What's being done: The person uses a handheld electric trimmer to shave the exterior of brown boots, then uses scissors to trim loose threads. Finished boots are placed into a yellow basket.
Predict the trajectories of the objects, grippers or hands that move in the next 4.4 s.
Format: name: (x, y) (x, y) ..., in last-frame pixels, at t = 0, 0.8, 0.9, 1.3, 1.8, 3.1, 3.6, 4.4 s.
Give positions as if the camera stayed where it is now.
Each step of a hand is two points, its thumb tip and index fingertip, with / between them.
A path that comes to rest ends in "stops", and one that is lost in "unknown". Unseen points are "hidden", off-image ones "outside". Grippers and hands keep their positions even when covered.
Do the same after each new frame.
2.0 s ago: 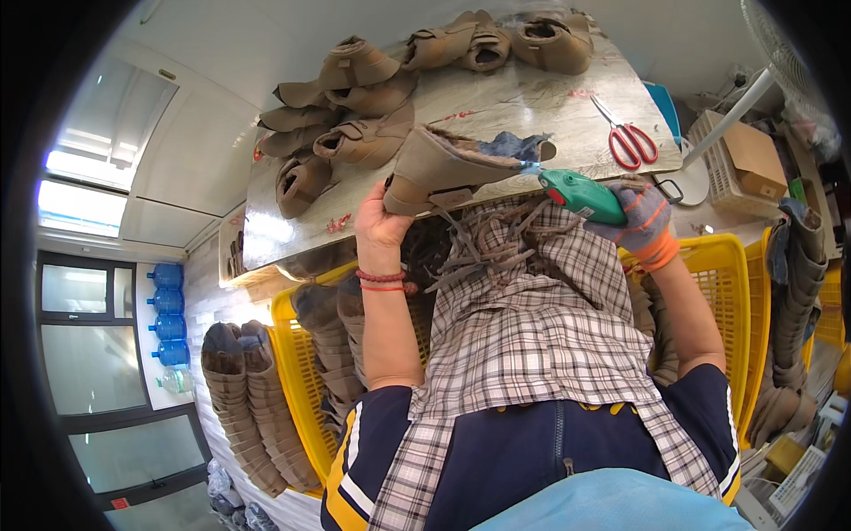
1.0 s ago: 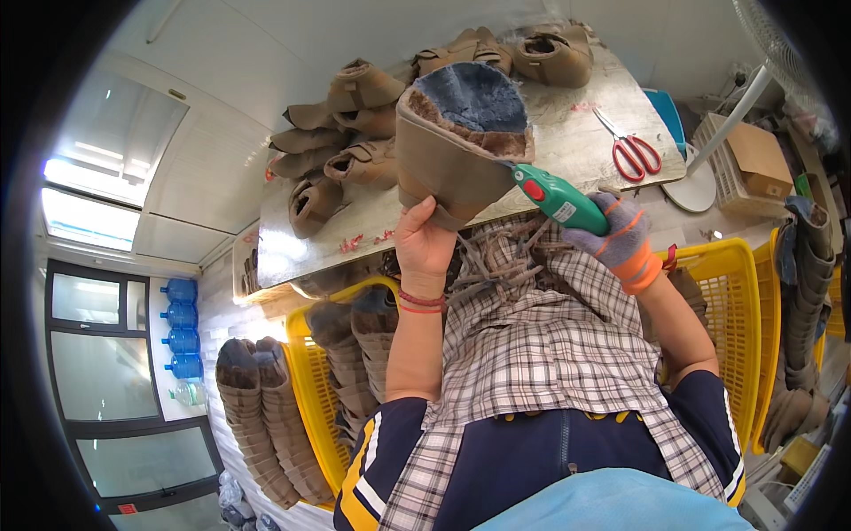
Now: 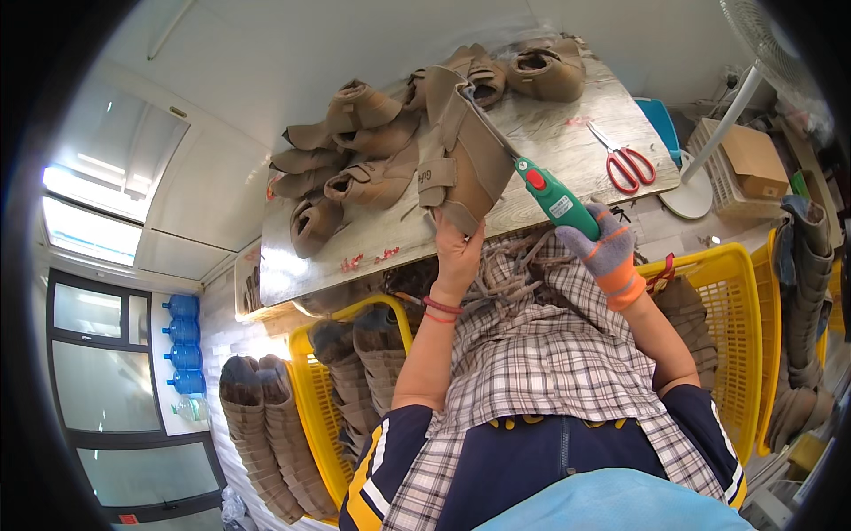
green electric trimmer: (556, 200) (597, 176) (597, 190) (509, 314) (519, 322) stops
brown fur-lined boot upper: (461, 157) (486, 200) (457, 195) (412, 223) (446, 224) (401, 63) stops
left hand: (480, 221)/(479, 202) (473, 264)/(472, 238) (420, 254)/(422, 228) (337, 269)/(353, 251) (353, 250)/(377, 237) (546, 161)/(553, 153) (590, 245)/(600, 244) (589, 247)/(600, 245)
right hand: (558, 233)/(575, 217) (602, 200)/(602, 210) (600, 214)/(602, 222) (524, 336)/(535, 308) (510, 317)/(515, 295) (659, 401)/(665, 405) (642, 439)/(627, 445) (631, 445)/(626, 453)

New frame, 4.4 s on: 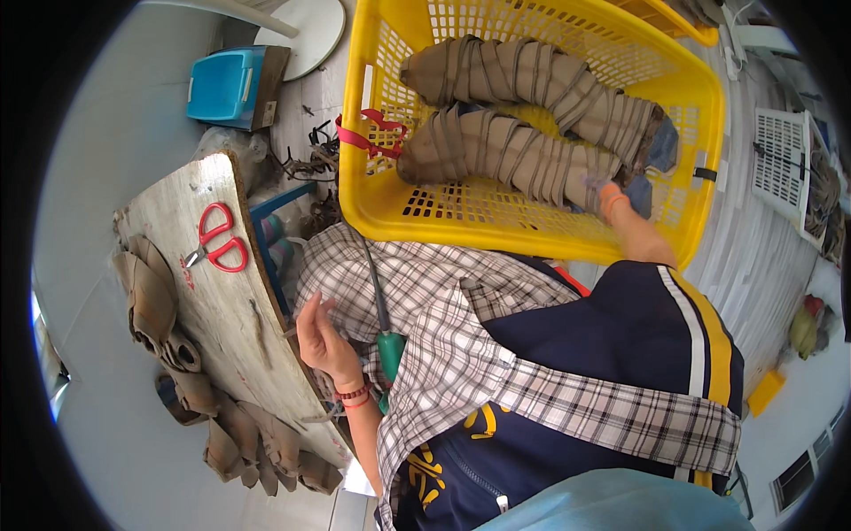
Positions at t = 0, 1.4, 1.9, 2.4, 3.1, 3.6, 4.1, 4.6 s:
green electric trimmer: (390, 356) (390, 356) (403, 347) (319, 380) (310, 410) (313, 419) (301, 431) (276, 430)
brown fur-lined boot upper: hidden (260, 396) (273, 425) (318, 462) (316, 456) (301, 462) (270, 492) (243, 461)
brown fur-lined boot upper: hidden (282, 422) (289, 437) (342, 471) (353, 466) (340, 471) (325, 487) (297, 466)
brown fur-lined boot upper: hidden (239, 499) (272, 514) (285, 518) stops
brown fur-lined boot upper: hidden (196, 366) (231, 413) (232, 421) stops
left hand: (317, 311)/(316, 296) (287, 430)/(263, 405) (293, 444)/(278, 435) (348, 500)/(335, 490) (361, 497)/(349, 491) (341, 501)/(324, 491) (346, 504)/(321, 499) (333, 450)/(315, 456)
right hand: (594, 185)/(600, 188) (226, 342)/(206, 329) (406, 314)/(393, 319) (349, 361)/(316, 346) (332, 379)/(287, 391) (338, 388)/(289, 402) (338, 420)/(294, 408) (315, 426)/(277, 403)

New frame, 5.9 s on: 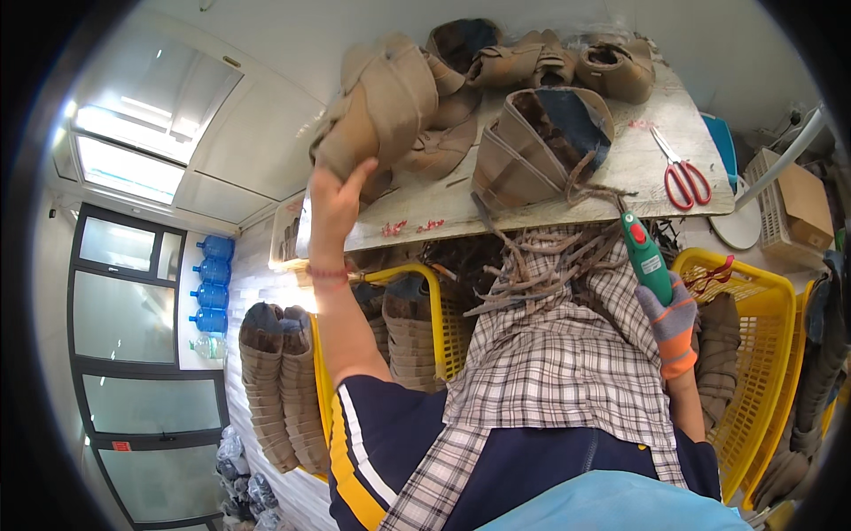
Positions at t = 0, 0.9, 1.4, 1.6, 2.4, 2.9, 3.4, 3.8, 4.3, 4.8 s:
green electric trimmer: (646, 259) (646, 253) (639, 232) (635, 233) (620, 247) (602, 230) (613, 202) (645, 193) (636, 239) (573, 303)
brown fur-lined boot upper: (396, 86) (509, 55) stops
brown fur-lined boot upper: (362, 126) (407, 64) (451, 153) (478, 172) (492, 183) (498, 154) (495, 138) (530, 156) (456, 217) (492, 231)
left hand: (376, 157)/(366, 139) (362, 57)/(372, 49) (369, 153)/(388, 137) (395, 163)/(417, 151) (417, 177)/(444, 159) (467, 204)/(465, 161) (518, 226)/(523, 203) (538, 253)/(556, 225) (465, 292)/(455, 265) (399, 239)/(425, 232)
right hand: (638, 292)/(651, 275) (639, 287)/(655, 271) (635, 265)/(664, 225) (639, 264)/(667, 219) (618, 275)/(646, 228) (595, 270)/(618, 222) (603, 246)/(623, 213) (628, 230)/(638, 219) (620, 278)/(636, 262) (655, 235)/(657, 224)

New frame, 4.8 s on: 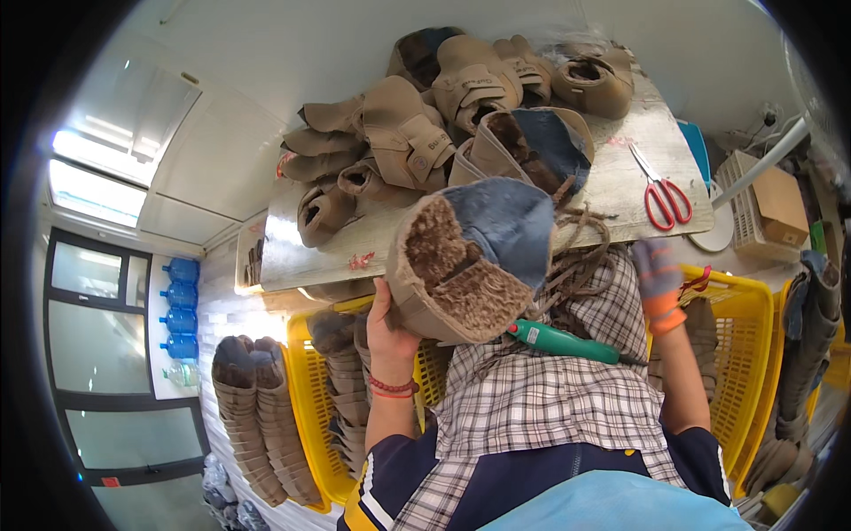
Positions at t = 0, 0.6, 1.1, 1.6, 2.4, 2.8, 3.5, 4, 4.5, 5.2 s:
red-handled scissors: (660, 190) (668, 184) (555, 255) (535, 252) (538, 253) (522, 294) (608, 275) (628, 287) (614, 236) (596, 154)
brown fur-lined boot upper: (475, 80) (475, 80) (475, 80) (475, 80) (475, 80) (475, 80) (475, 80) (475, 80) (463, 44) (512, 184)
brown fur-lined boot upper: (468, 262) (475, 276) (505, 294) (506, 294) (509, 296) (489, 303) (326, 173) (388, 75) stops
left hand: (373, 277)/(400, 268) (400, 277)/(412, 293) (425, 265)/(441, 290) (433, 259)/(446, 290) (429, 260)/(443, 290) (414, 261)/(440, 285) (243, 230)/(264, 196) (468, 120)/(447, 105) (421, 62)/(411, 54) (438, 148)/(434, 145)
right hand: (632, 254)/(634, 243) (674, 204)/(683, 191) (581, 254)/(578, 228) (557, 250)/(551, 221) (566, 258)/(565, 227) (549, 303)/(557, 270) (615, 299)/(624, 270) (620, 310)/(638, 289) (592, 263)/(614, 236) (627, 168)/(633, 125)

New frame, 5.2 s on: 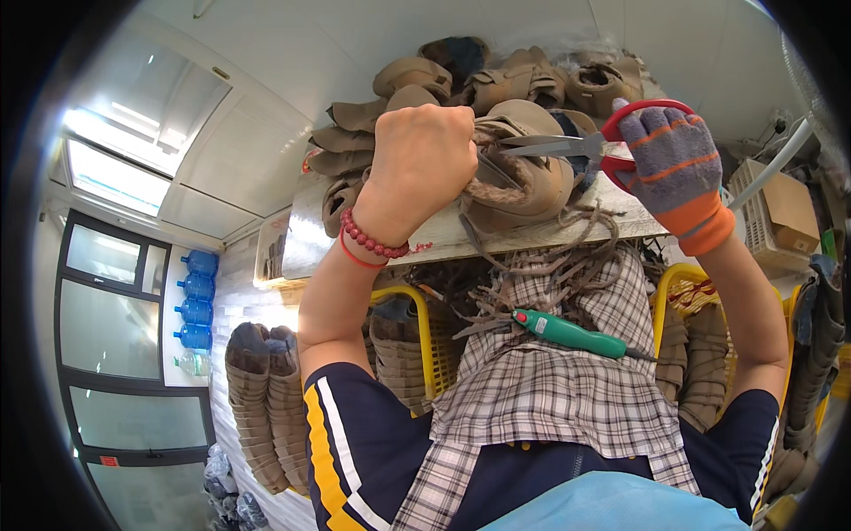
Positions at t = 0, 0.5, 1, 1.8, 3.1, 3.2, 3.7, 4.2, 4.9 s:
green electric trimmer: (568, 333) (568, 333) (568, 333) (568, 333) (627, 281) (625, 283) (611, 287) (589, 279) (575, 248)
red-handled scissors: (596, 146) (600, 139) (667, 183) (647, 182) (647, 190) stops
brown fur-lined boot upper: (519, 166) (516, 165) (444, 35) (452, 76) stops
brown fur-lined boot upper: (499, 191) (499, 191) (499, 191) (445, 154) (481, 256) (484, 255) (484, 250) (473, 224) (479, 196)
left hand: (457, 137)/(453, 135) (456, 138)/(456, 131) (408, 62)/(377, 58) (431, 196)/(421, 177) (408, 243)/(427, 237) (410, 243)/(428, 239) (416, 246)/(442, 232) (416, 265)/(424, 232) (497, 265)/(494, 240)
right hand: (624, 158)/(625, 117) (616, 156)/(630, 114) (661, 206)/(681, 181) (649, 197)/(663, 186) (626, 307)/(651, 276) (624, 310)/(648, 277) (609, 318)/(630, 280) (587, 317)/(607, 277) (572, 288)/(591, 260)

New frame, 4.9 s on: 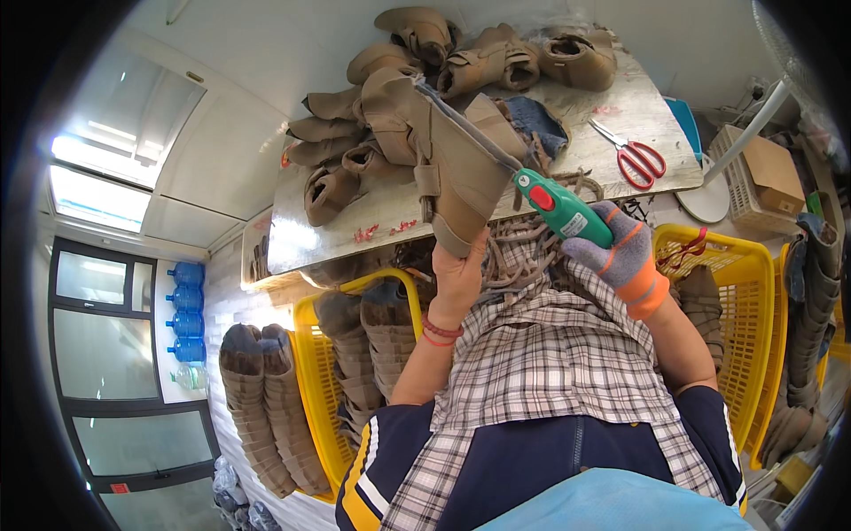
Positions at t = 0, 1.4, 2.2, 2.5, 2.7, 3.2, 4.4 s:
green electric trimmer: (562, 210) (526, 305) (530, 311) (526, 312) (528, 312) (529, 308) (555, 307)
brown fur-lined boot upper: (459, 166) (433, 214) (424, 111) (423, 93) (385, 44) (426, 30) (426, 30)
brown fur-lined boot upper: (521, 130) (521, 130) (521, 130) (521, 130) (521, 130) (521, 130) (519, 177)
left hand: (483, 235)/(478, 209) (351, 265)/(364, 245) (344, 175)/(347, 155) (339, 155)/(339, 135) (330, 87)/(340, 65) (455, 134)/(453, 141) (486, 196)/(490, 185)
right hand: (563, 250)/(579, 222) (537, 329)/(553, 304) (564, 322)/(550, 309) (556, 317)/(551, 312) (557, 316)/(551, 311) (549, 318)/(546, 304) (581, 174)/(581, 165)

